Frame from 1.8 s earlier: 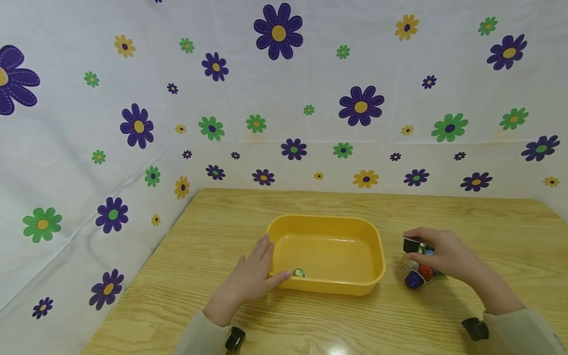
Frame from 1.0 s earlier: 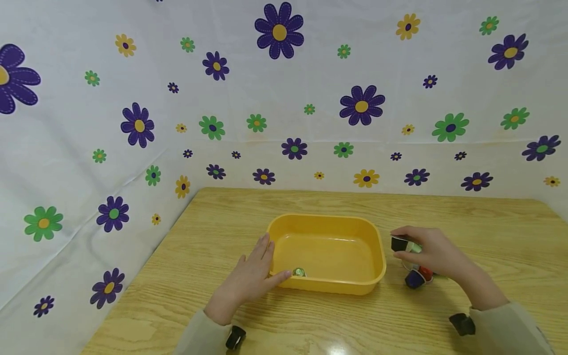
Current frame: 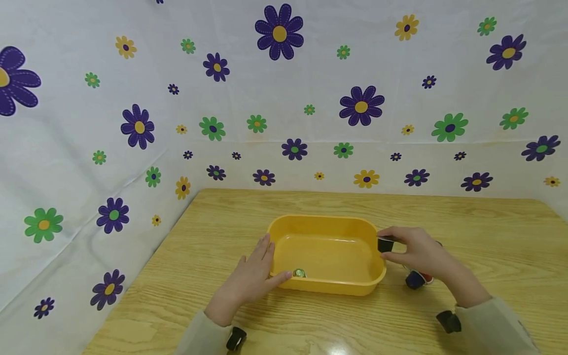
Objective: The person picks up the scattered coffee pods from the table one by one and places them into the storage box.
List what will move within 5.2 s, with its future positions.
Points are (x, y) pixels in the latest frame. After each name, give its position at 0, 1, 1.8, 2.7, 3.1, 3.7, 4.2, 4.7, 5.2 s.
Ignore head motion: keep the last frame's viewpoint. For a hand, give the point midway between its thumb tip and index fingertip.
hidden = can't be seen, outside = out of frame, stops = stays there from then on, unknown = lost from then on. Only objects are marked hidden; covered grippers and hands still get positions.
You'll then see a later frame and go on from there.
black coffee pod with silver top: (385, 245) (372, 247) (356, 251) (342, 255) (339, 257) (337, 262) (337, 263) (338, 263) (339, 273)
right hand: (364, 242) (352, 244) (338, 250) (325, 253) (321, 254) stops

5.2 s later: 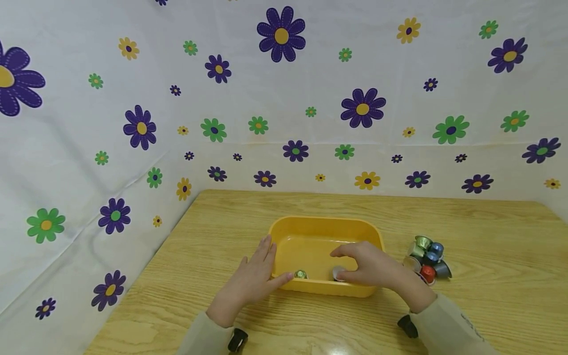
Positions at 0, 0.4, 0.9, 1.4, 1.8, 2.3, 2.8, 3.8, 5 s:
right hand: (321, 260) (322, 260) (328, 259) (335, 259) (340, 257) (345, 257) (350, 256) (358, 255) (370, 255)

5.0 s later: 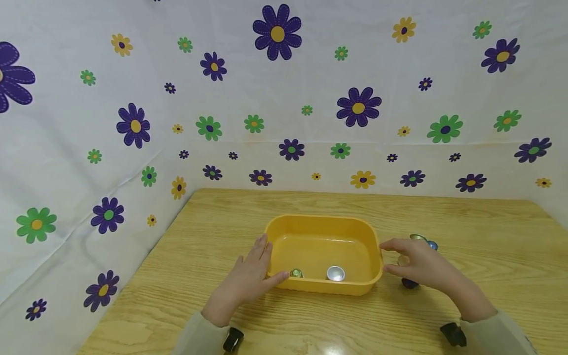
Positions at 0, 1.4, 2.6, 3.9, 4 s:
right hand: (366, 253) (386, 250) (389, 263) (390, 275) (391, 275)

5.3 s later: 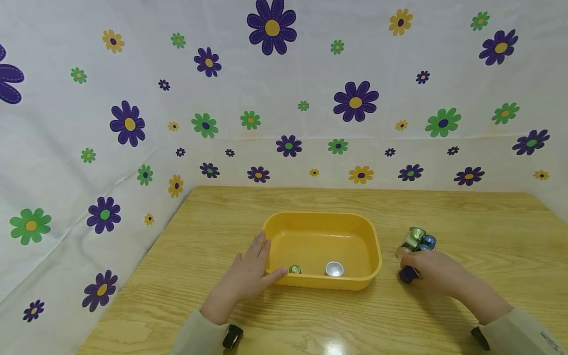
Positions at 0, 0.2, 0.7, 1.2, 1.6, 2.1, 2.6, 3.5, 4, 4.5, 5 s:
purple coffee pod: (408, 274) (408, 273) (407, 266) (407, 261) (407, 260) (406, 258) (403, 254) (388, 248) (378, 247) (369, 245) (367, 247)
right hand: (391, 273) (389, 271) (387, 263) (387, 258) (388, 257) (387, 255) (385, 251) (371, 247) (361, 245) (354, 244) (351, 246)

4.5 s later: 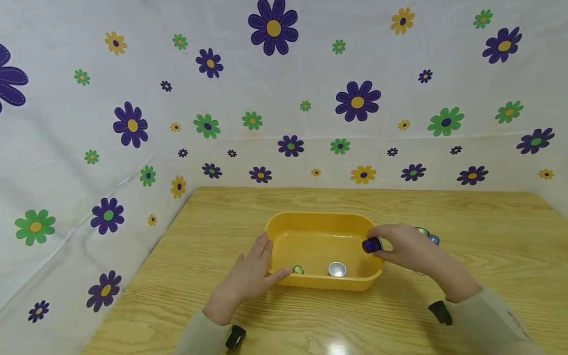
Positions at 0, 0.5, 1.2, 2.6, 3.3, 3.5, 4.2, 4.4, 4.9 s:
purple coffee pod: (372, 246) (369, 248) (359, 258) stops
right hand: (356, 244) (353, 246) (351, 248) (355, 250) (359, 249) (360, 248) (366, 247) (370, 247) (375, 247)

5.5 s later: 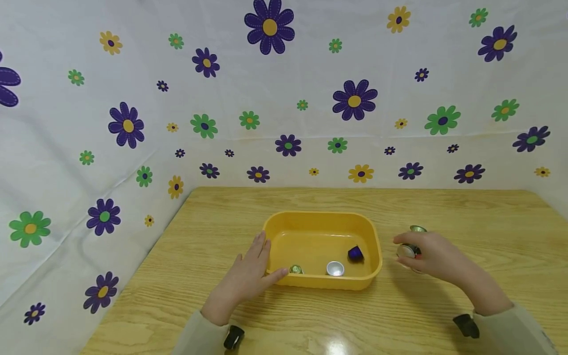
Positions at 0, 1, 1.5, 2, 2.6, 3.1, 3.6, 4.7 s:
right hand: (379, 247) (390, 248) (397, 247) (402, 247) (408, 247) (413, 248) (417, 248) (418, 240)

